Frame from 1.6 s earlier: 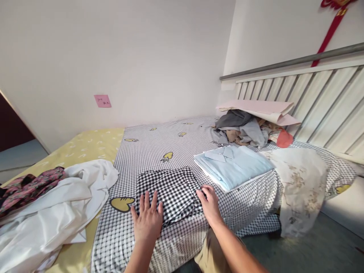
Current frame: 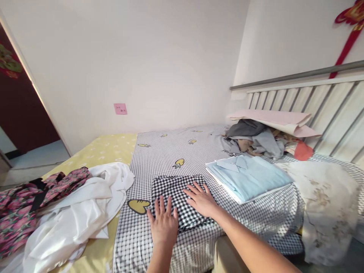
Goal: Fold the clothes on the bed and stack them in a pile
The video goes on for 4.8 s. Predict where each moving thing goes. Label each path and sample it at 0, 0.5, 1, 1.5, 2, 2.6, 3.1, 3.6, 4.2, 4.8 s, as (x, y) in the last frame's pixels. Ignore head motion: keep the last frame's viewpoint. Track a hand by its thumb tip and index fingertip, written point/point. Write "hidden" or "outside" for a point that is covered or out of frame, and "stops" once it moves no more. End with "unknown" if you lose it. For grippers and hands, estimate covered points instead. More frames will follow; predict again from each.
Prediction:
right hand: (186, 199)/(182, 190) (215, 196)/(209, 190) (215, 200)/(213, 199) (207, 202)/(205, 198) (206, 197)/(204, 187) (201, 199)/(205, 198) (206, 189)/(204, 190) (209, 193)/(206, 185) (225, 198)/(217, 185) (207, 212)/(201, 199)

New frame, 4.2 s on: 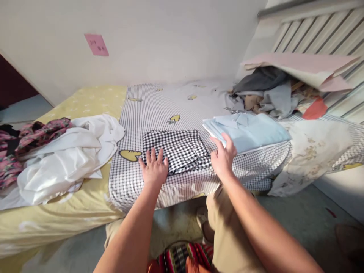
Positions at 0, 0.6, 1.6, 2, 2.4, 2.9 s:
left hand: (165, 159)/(160, 150) (165, 159)/(161, 150) (141, 183)/(140, 176) (142, 182)/(141, 179) (140, 183)/(139, 182) (142, 182)/(141, 183)
right hand: (215, 152)/(208, 140) (195, 163)/(191, 153) (206, 187)/(199, 185) (184, 197)/(180, 198) (178, 200)/(175, 200) (179, 197)/(176, 196)

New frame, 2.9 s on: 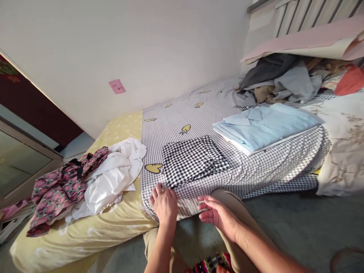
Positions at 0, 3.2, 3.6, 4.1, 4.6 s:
black-and-white checkered garment: (192, 159) (247, 126) (250, 128) (252, 129) (255, 128)
right hand: (203, 200)/(200, 200) (292, 112)/(293, 102) (273, 113)/(275, 105) (252, 116)/(254, 114) (284, 113)/(292, 109)

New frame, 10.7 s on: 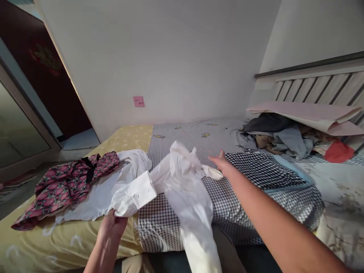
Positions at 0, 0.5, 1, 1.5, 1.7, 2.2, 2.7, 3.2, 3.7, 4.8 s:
white long-sleeved blouse: (185, 190) (179, 197) (192, 209) (197, 212) (194, 209) (193, 201) (191, 203) (190, 207) (189, 209) (193, 204)
left hand: (121, 199)/(122, 191) (125, 212)/(123, 206) (117, 224)/(115, 220) (116, 209)/(113, 204) (142, 188)/(141, 183) (159, 186)/(153, 180) (156, 187)/(156, 188) (159, 185)/(153, 178) (160, 184)/(153, 178) (129, 176)/(131, 177)
right hand: (207, 154)/(213, 149) (196, 190)/(197, 186) (225, 179)/(218, 178) (236, 181)/(239, 175) (214, 180)/(214, 169) (218, 173)/(214, 175) (210, 175)/(206, 172) (208, 190)/(200, 176) (215, 190)/(213, 180) (267, 162)/(266, 147)

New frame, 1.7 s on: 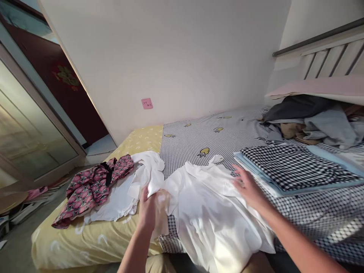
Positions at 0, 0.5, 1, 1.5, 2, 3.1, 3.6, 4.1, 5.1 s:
white long-sleeved blouse: (213, 212) (211, 202) (210, 205) (209, 208) (208, 211) (212, 213) (359, 236) (208, 179) (199, 183)
left hand: (157, 190)/(156, 185) (174, 187)/(168, 181) (171, 188)/(172, 189) (174, 185)/(168, 179) (175, 184)/(167, 178) (140, 184)/(142, 185) (127, 194)/(135, 199) (151, 154)/(159, 149) (173, 216)/(179, 212)
right hand: (234, 180)/(233, 167) (237, 171)/(233, 174) (229, 174)/(223, 171) (227, 190)/(216, 175) (236, 191)/(232, 179) (306, 159)/(302, 139) unknown

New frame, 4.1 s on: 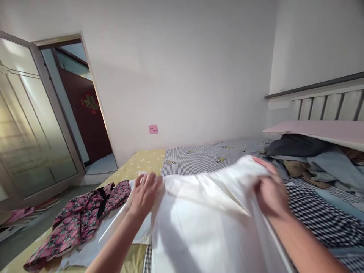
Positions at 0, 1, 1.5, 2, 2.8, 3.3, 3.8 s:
white long-sleeved blouse: (208, 224) (199, 224) (204, 237) (201, 230) (210, 239) (203, 237) (202, 231)
left hand: (151, 186)/(159, 181) (166, 269)/(174, 264) unknown
right hand: (246, 162)/(250, 154) (264, 265)/(267, 268) (323, 194)/(312, 195) (269, 240)/(273, 249) (219, 233)/(214, 222) stops

